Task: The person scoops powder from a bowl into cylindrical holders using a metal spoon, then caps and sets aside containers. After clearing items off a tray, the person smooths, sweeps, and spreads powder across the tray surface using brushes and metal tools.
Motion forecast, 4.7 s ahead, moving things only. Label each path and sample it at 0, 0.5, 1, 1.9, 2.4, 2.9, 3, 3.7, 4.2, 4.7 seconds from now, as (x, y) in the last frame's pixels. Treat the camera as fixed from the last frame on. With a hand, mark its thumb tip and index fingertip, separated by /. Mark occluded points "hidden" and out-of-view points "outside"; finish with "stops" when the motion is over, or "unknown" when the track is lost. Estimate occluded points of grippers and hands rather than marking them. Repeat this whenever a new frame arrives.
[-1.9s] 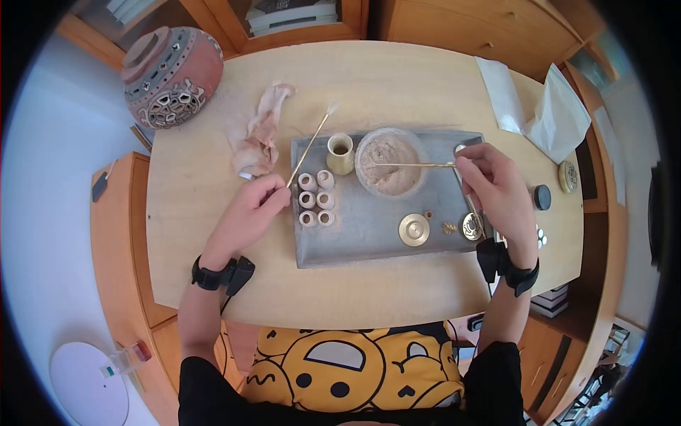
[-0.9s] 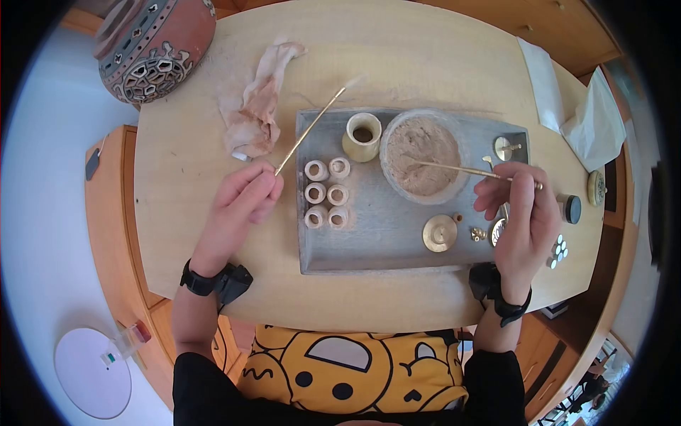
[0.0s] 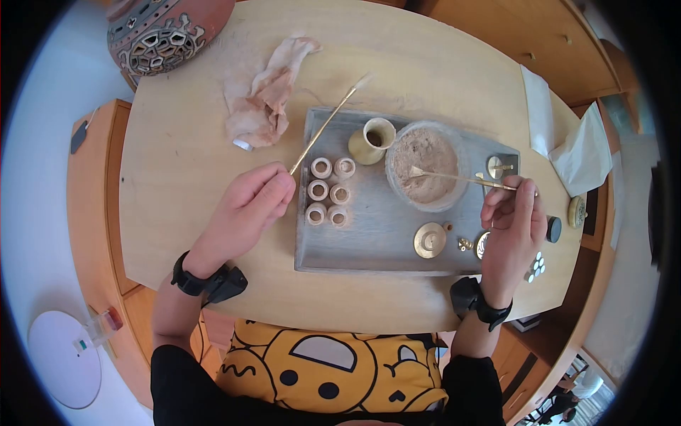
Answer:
long gold metal spoon: (473, 180) (424, 200) (422, 212) (475, 178) (473, 177) (473, 176) (469, 179) (439, 188) (416, 200) (476, 176)
right hand: (532, 183)/(504, 180) (498, 203)/(469, 204) (500, 230)/(474, 221) (532, 188)/(504, 182) (528, 193)/(504, 183) (527, 185)/(500, 180) (522, 184)/(496, 180) (512, 193)/(482, 190) (488, 209)/(460, 204) (536, 199)/(510, 189)

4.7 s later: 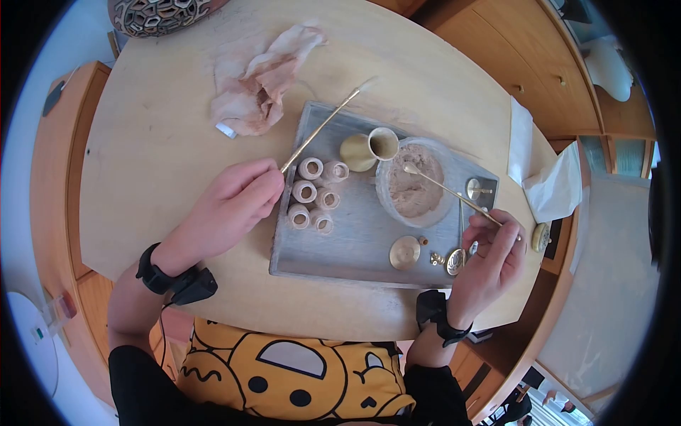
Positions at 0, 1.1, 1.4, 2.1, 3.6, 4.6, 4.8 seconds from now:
long gold metal spoon: (463, 198) (405, 214) (425, 213) (456, 201) (460, 199) (405, 213) (463, 202)
right hand: (517, 227)/(493, 215) (477, 228)/(449, 222) (495, 233)/(469, 222) (512, 217)/(486, 209) (513, 216)/(487, 207) (475, 230)/(447, 220) (515, 228)/(490, 217)

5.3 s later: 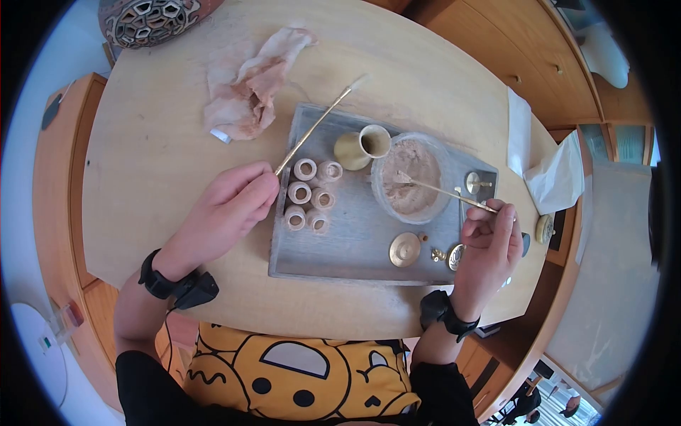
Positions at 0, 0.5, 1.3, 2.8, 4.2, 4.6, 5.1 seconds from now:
long gold metal spoon: (454, 195) (397, 209) (453, 193) (459, 187) (454, 194) stops
right hand: (513, 209)/(485, 202) (473, 221)/(444, 215) (511, 206)/(484, 201) (511, 193)/(485, 191) (517, 213)/(489, 201) (507, 194)/(480, 195) (515, 201)/(487, 198)

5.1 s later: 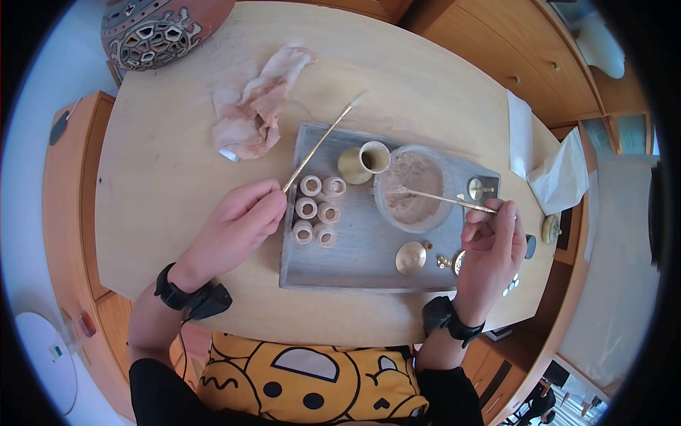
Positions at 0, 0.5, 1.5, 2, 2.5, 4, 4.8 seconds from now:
long gold metal spoon: (452, 200) (390, 201) (453, 204) (443, 201) (387, 203) (412, 206) (423, 212)
right hand: (514, 205)/(486, 203) (462, 210)/(433, 205) (505, 203)/(483, 205) (512, 209)/(482, 207) (452, 219)/(428, 210) (489, 214)/(459, 211) (495, 230)/(465, 220)

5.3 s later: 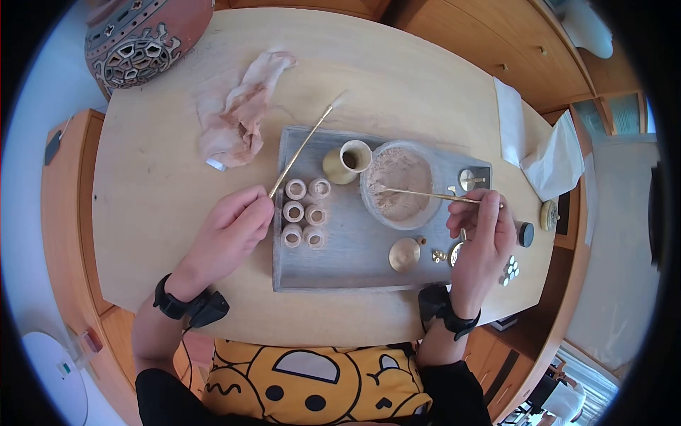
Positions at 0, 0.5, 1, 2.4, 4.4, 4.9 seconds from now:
long gold metal spoon: (437, 195) (385, 211) (371, 220) (400, 217) (392, 218) (460, 205)
right hand: (496, 194)/(469, 195) (466, 208)/(436, 209) (457, 224)/(425, 221) (475, 207)/(445, 212) (465, 219)/(436, 218) (512, 205)/(487, 207)

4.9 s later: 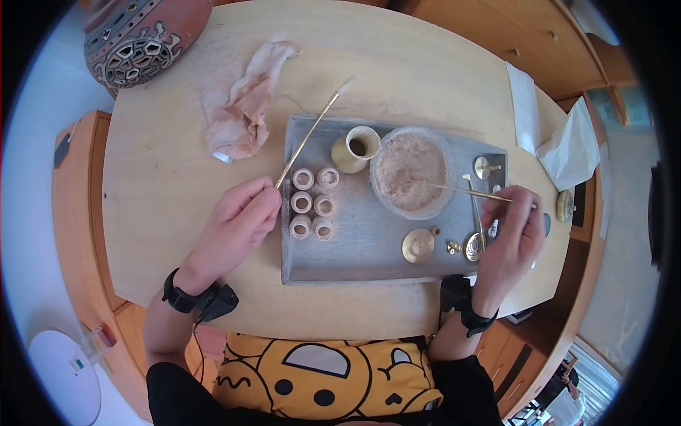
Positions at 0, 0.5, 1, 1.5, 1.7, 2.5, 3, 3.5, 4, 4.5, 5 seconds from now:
long gold metal spoon: (475, 193) (475, 187) (394, 190) (380, 190) (428, 202) (464, 186) (396, 209) (381, 209) (484, 187) (466, 191) (400, 200)
right hand: (530, 193)/(503, 195) (534, 191)/(504, 192) (479, 193)/(447, 191) (455, 204)/(430, 196) (507, 212)/(480, 206) (529, 186)/(501, 188) (478, 196)/(446, 203) (457, 207)/(431, 209) (539, 205)/(515, 201) (523, 188)/(497, 191) (479, 196)/(449, 200)

